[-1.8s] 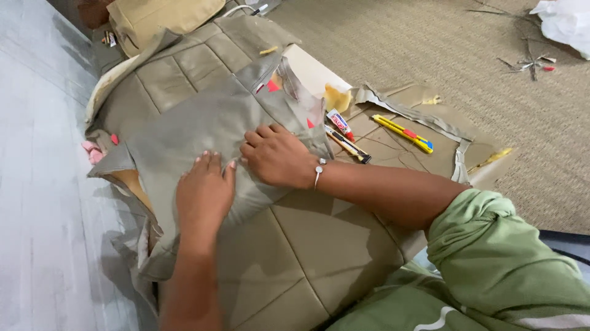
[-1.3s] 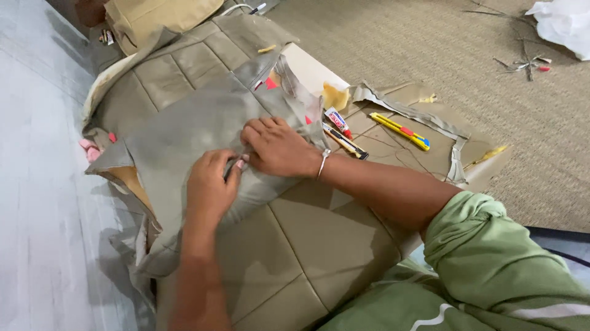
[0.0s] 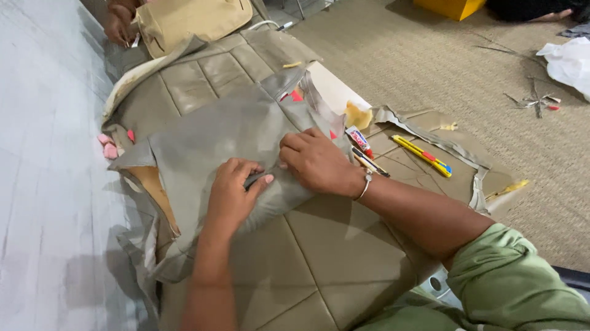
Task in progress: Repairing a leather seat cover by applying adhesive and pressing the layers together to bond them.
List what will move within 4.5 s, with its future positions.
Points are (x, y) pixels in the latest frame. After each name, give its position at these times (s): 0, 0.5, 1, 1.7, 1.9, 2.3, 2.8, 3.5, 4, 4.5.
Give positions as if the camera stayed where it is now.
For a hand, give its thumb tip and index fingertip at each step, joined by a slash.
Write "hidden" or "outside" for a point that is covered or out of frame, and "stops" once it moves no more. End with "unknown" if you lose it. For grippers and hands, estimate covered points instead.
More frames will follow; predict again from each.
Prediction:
grey leather seat cover panel with red strip and foam backing: (238, 152) (226, 161) (227, 156) (230, 156) (228, 154) (230, 152) (235, 151) stops
left hand: (270, 178)/(260, 173) (270, 177)/(256, 175) (270, 180)/(261, 172) (262, 170)/(254, 171) (262, 171)/(258, 162) (264, 174)/(272, 162) (278, 178)/(264, 158) (281, 178)/(265, 158) (263, 182)/(255, 167) (261, 204)/(252, 171)
right hand: (280, 161)/(289, 160) (288, 162)/(291, 160) (289, 158)/(290, 156) (284, 157)/(288, 151) (282, 153)/(286, 133) (284, 156)/(284, 132) (299, 163)/(286, 140) (289, 181)/(281, 159) (287, 182)/(283, 170) (297, 194)/(288, 169)

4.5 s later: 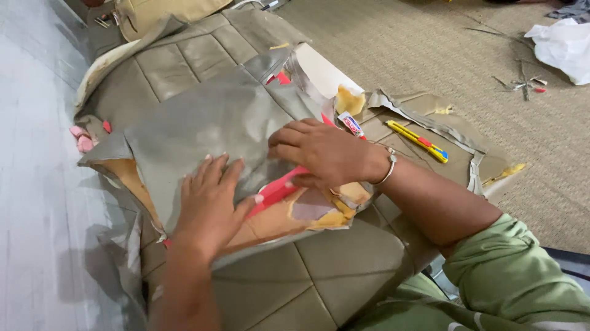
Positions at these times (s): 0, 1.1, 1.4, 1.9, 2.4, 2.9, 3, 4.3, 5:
white glue tube with red nozzle: (351, 125) (351, 125) (351, 125) (351, 125) (351, 125) (351, 125) (351, 125) (350, 120) (350, 84)
left hand: (252, 198)/(241, 163) (224, 168)/(230, 174) (222, 169)/(228, 172) (239, 164)/(238, 160) (237, 166)/(241, 169) (234, 167)/(239, 162) (233, 168)/(237, 162) stops
right hand: (290, 186)/(280, 159) (287, 136)/(284, 133) (286, 133)/(284, 132) (285, 131)/(282, 132) (286, 129)/(281, 129) (272, 152)/(271, 127) (277, 148)/(277, 135) (350, 123)/(368, 123) (348, 99)/(342, 97)

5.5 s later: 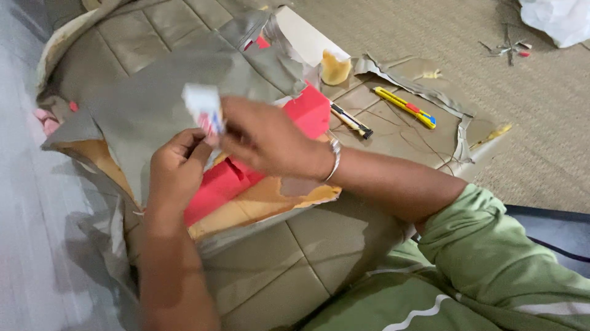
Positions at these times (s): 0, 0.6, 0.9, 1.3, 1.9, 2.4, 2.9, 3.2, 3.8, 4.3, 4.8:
grey leather seat cover panel with red strip and foam backing: (205, 127) (209, 121) (208, 124) (202, 125) (203, 122) (202, 134) (198, 134) (199, 132) (203, 133) (206, 139) (208, 137)
white glue tube with red nozzle: (206, 112) (251, 77) (328, 49) (237, 112) (228, 89) (236, 85) (236, 84) (237, 84) (242, 88) (252, 81) (278, 117)
left hand: (207, 140)/(214, 136) (206, 143)/(213, 139) (206, 141)/(213, 136) (207, 139)/(213, 135) (198, 135)/(205, 127) (135, 196)/(151, 173) (111, 164)/(125, 153) (124, 180)/(126, 148) (253, 198)/(257, 199) (272, 202)/(269, 198) (271, 200)/(278, 194)
right hand: (213, 142)/(210, 121) (255, 110)/(254, 80) (329, 72)/(322, 46) (247, 124)/(252, 117) (227, 102)/(221, 93) (241, 82)/(237, 85) (242, 89)/(236, 87) (241, 84)/(237, 84) (244, 86)/(244, 92) (251, 74)/(250, 86) (277, 127)/(276, 128)

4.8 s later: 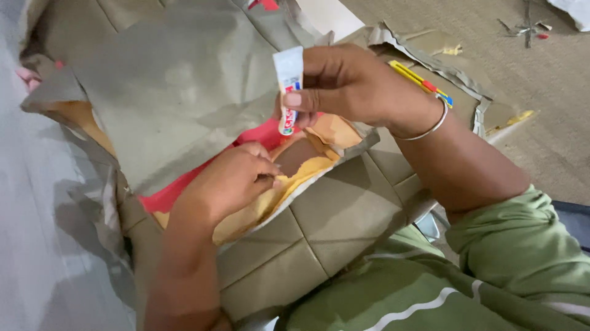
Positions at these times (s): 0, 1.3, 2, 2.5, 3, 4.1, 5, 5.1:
grey leather seat cover panel with red strip and foam backing: (207, 110) (206, 89) (203, 101) (202, 101) (206, 97) (204, 98) (208, 97) (208, 96)
white glue tube with red nozzle: (289, 92) outside (257, 74) (254, 88) (361, 17) (372, 71) stops
left hand: (274, 181)/(281, 176) (211, 97)/(217, 93) (215, 97)/(221, 85) (216, 96)/(222, 81) (216, 95)/(227, 81) (234, 116)/(229, 79) (256, 147)/(233, 86) (253, 139)/(230, 87)
right hand: (286, 103)/(285, 105) (233, 43)/(227, 43) (247, 91)/(243, 88) (244, 108)/(239, 104) (351, 17)/(363, 34) (260, 101)/(254, 87) (283, 124)/(251, 89) (277, 114)/(250, 83)

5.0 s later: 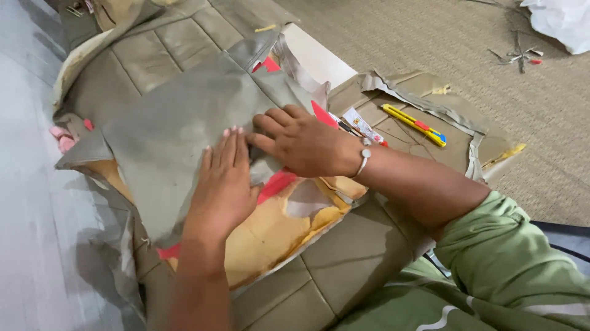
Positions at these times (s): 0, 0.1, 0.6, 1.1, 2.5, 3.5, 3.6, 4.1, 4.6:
left hand: (263, 189)/(241, 136) (260, 182)/(238, 137) (250, 207)/(241, 141) (236, 200)/(221, 141) (138, 162)/(154, 183) (131, 161)/(118, 140) (134, 159)/(122, 139) (144, 162)/(132, 140) (145, 169)/(142, 151)
right hand: (287, 167)/(257, 138) (281, 158)/(256, 133) (286, 165)/(261, 135) (283, 160)/(265, 136) (280, 83)/(274, 77) (288, 78)/(278, 63) (291, 77)/(282, 62) (291, 82)/(282, 70) (284, 94)/(278, 87)

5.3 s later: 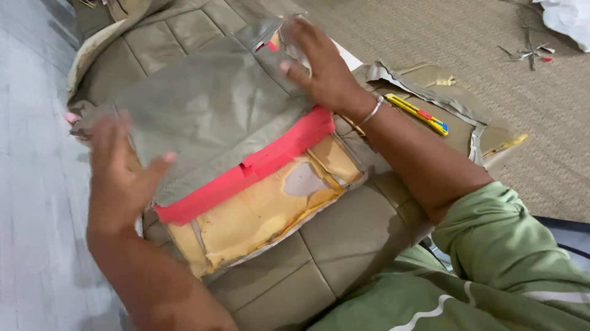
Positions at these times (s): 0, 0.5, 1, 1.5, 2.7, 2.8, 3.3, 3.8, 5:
left hand: (169, 156)/(122, 113) (225, 171)/(220, 163) (236, 184)/(222, 171) (230, 182)/(204, 140) (227, 172)/(243, 151) (226, 172)/(244, 149) (229, 177)/(246, 154) (224, 164)/(205, 124) (249, 171)/(228, 125)
right hand: (282, 67)/(288, 22) (273, 137)/(273, 137) (277, 148)/(259, 132) (279, 145)/(258, 131) (310, 123)/(285, 117) (310, 117)/(308, 123) (292, 130)/(292, 137) (229, 139)/(218, 112) (307, 240)/(278, 202)

